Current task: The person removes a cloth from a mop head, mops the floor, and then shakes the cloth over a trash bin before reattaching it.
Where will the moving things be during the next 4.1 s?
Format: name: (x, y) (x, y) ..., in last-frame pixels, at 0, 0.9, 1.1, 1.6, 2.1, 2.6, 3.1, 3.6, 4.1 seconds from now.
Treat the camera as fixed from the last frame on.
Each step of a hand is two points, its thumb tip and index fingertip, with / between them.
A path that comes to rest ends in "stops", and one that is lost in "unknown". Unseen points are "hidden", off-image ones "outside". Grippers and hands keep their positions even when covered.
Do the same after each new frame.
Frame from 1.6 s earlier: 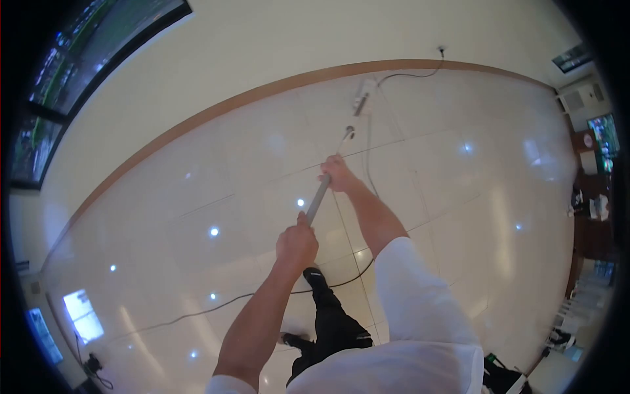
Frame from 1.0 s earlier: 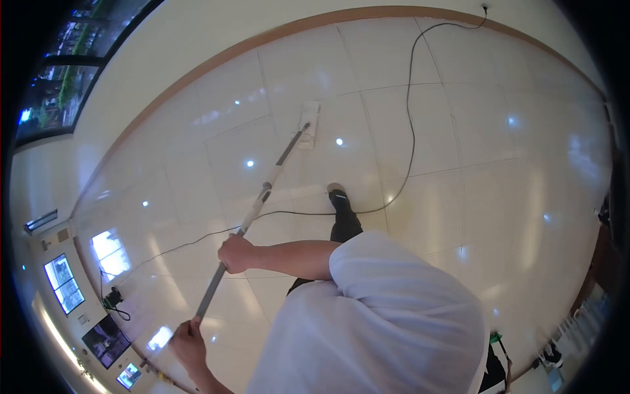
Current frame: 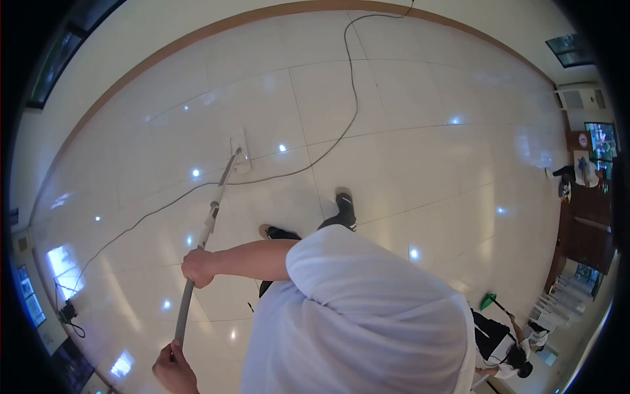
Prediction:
flat mop with grey and white handle: (214, 211) (374, 170) (375, 167) (420, 181) (362, 188) (339, 125) (342, 46) (377, 25) (372, 3)
grey mop cloth: (240, 150) (422, 134) (410, 129) (457, 152) (398, 140) (372, 80) (368, 23) (395, 4) outside
left hand: (173, 339)/(172, 344) (299, 259)/(286, 265) (331, 276)/(322, 289) (372, 266)/(359, 272) (319, 312)/(304, 316) (287, 222)/(279, 218) (309, 73)/(301, 86) (368, 50)/(361, 53) (389, 24)/(375, 23)
right hand: (200, 278)/(201, 276) (329, 216)/(328, 214) (344, 228)/(343, 227) (375, 223)/(374, 219) (324, 250)/(325, 245) (309, 178)/(309, 174) (310, 90)/(311, 88) (356, 60)/(355, 58) (356, 34)/(356, 32)

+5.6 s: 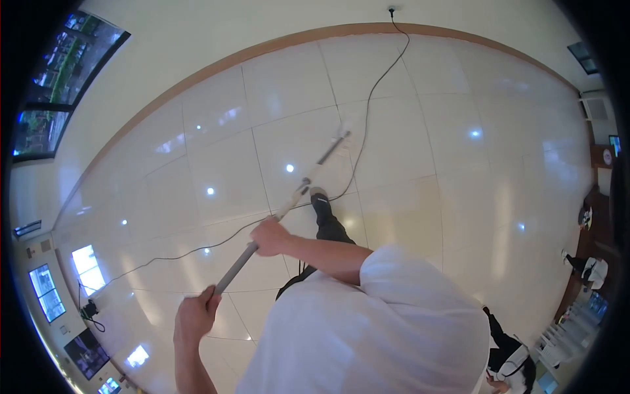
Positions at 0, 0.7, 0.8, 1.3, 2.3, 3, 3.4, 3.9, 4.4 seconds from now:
flat mop with grey and white handle: (303, 187) (287, 303) (297, 303) (387, 274) (310, 301) (241, 253) (237, 235) (269, 145) (198, 281)
grey mop cloth: (348, 133) (317, 254) (329, 256) (444, 245) (357, 290) (246, 205) (242, 163) (282, 96) (190, 224)
left hand: (219, 294)/(215, 286) outside/(251, 391) outside/(257, 393) (290, 368)/(281, 359) (221, 355)/(217, 348) (213, 334)/(213, 326) (224, 336)/(222, 329) (232, 235)/(231, 228) (200, 375)/(197, 370)
right hand: (258, 245)/(265, 241) (269, 343)/(270, 340) (275, 343)/(276, 341) (315, 300)/(315, 294) (261, 296)/(259, 293) (243, 286)/(244, 282) (242, 285)/(240, 281) (264, 185)/(263, 182) (208, 321)/(211, 318)

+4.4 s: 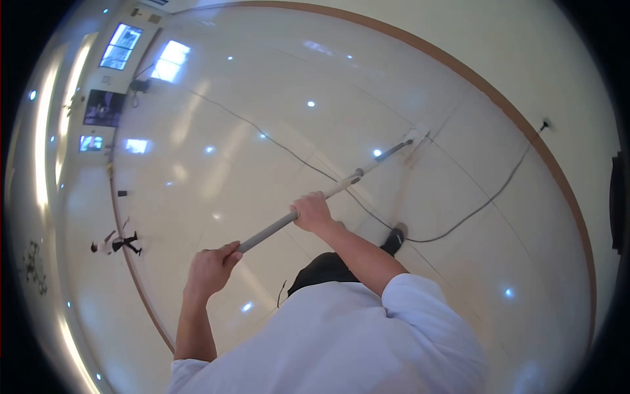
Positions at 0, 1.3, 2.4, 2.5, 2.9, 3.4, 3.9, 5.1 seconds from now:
flat mop with grey and white handle: (352, 178) (210, 178) (176, 75) (174, 68) (171, 58) (175, 56) (162, 53) (151, 43)
grey mop cloth: (414, 141) (220, 162) (182, 66) (180, 57) (173, 50) (181, 46) (167, 43) (152, 37)
left hand: (243, 251)/(241, 241) (168, 208)/(168, 207) (149, 87)/(148, 89) (149, 85)/(148, 87) (154, 74)/(155, 74) (154, 66)/(154, 68) (146, 64)/(144, 67) (142, 50)/(142, 51)
right hand: (296, 210)/(301, 210) (209, 194)/(213, 192) (175, 88)/(177, 87) (174, 82)/(175, 81) (175, 68)/(177, 67) (174, 68)/(176, 67) (159, 64)/(161, 63) (153, 49)/(153, 48)

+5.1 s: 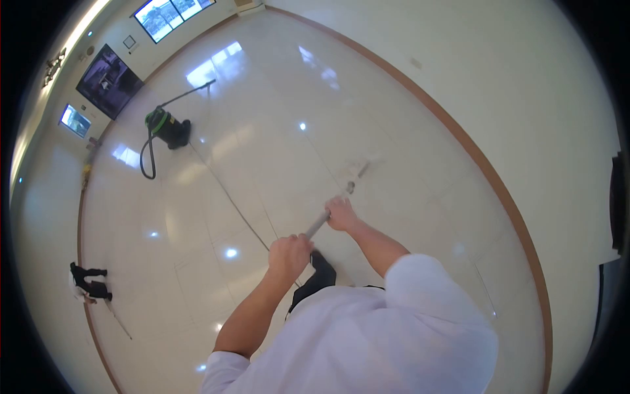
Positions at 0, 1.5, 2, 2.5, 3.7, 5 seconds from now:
flat mop with grey and white handle: (348, 190) (279, 37) (257, 16) (244, 12) (228, 10) (223, 10)
grey mop cloth: (370, 164) (293, 29) (270, 10) (250, 7) (233, 7) (225, 7)
left hand: (310, 239)/(300, 241) (245, 34)/(244, 37) (228, 14)/(227, 16) (226, 14)/(224, 15) (215, 9)/(214, 10) (216, 9)/(215, 10)
right hand: (326, 211)/(330, 207) (270, 52)/(272, 54) (245, 26)/(246, 27) (239, 22)/(242, 22) (223, 17)/(225, 18) (222, 17)/(223, 17)

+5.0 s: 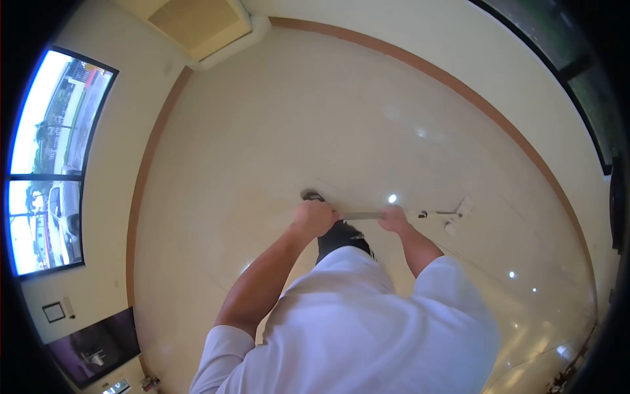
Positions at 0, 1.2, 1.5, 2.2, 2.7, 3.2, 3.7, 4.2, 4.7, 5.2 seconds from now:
flat mop with grey and white handle: (418, 214) (188, 105) (144, 91) (119, 97) (125, 113) (133, 113) (198, 149) (382, 219) (452, 321) (449, 393)
grey mop cloth: (459, 215) (200, 93) (161, 70) (126, 85) (140, 103) (151, 115) (211, 168) (377, 251) (417, 338) (430, 385)
left hand: (338, 213)/(323, 215) (143, 110)/(143, 114) (99, 108)/(97, 114) (88, 111)/(89, 111) (86, 120)/(87, 122) (87, 111)/(86, 114) (167, 134)/(171, 130) (362, 150)/(370, 139) (524, 312)/(524, 298) outside
right hand: (378, 216)/(379, 214) (192, 121)/(196, 121) (135, 113)/(137, 113) (120, 115)/(122, 114) (120, 123)/(122, 122) (125, 116)/(126, 116) (177, 190)/(188, 196) (170, 245)/(170, 249) (275, 354)/(274, 352) (321, 392)/(318, 388)

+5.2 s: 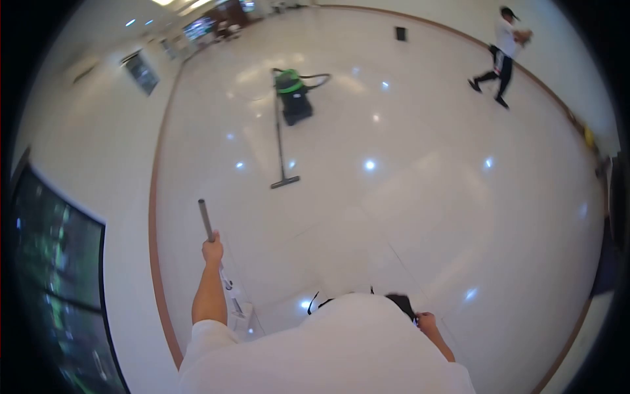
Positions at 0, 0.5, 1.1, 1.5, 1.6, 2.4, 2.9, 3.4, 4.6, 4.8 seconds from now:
flat mop with grey and white handle: (226, 283) (341, 105) (338, 63) (360, 54) (359, 60) (376, 21) (378, 20) (386, 18) (398, 18) (404, 20)
grey mop cloth: (245, 320) (396, 115) (406, 42) (414, 30) (411, 30) (382, 7) (379, 14) (392, 15) (405, 11) (410, 15)
left hand: (216, 229)/(218, 241) (269, 50)/(273, 62) (254, 82)/(259, 85) (289, 79)/(293, 78) (299, 91)/(303, 90) (379, 11)/(376, 9) (382, 14)/(380, 14) (392, 15)/(392, 16) (399, 18)/(400, 18) (409, 22)/(410, 21)
right hand: (416, 310)/(417, 313) (434, 211)/(436, 212) (406, 57)/(398, 57) (400, 39)/(397, 40) (396, 36)/(393, 37) (374, 22)/(375, 22) (384, 22)/(381, 22) (405, 17)/(402, 16) (416, 8)/(416, 10) (412, 13)/(415, 17)

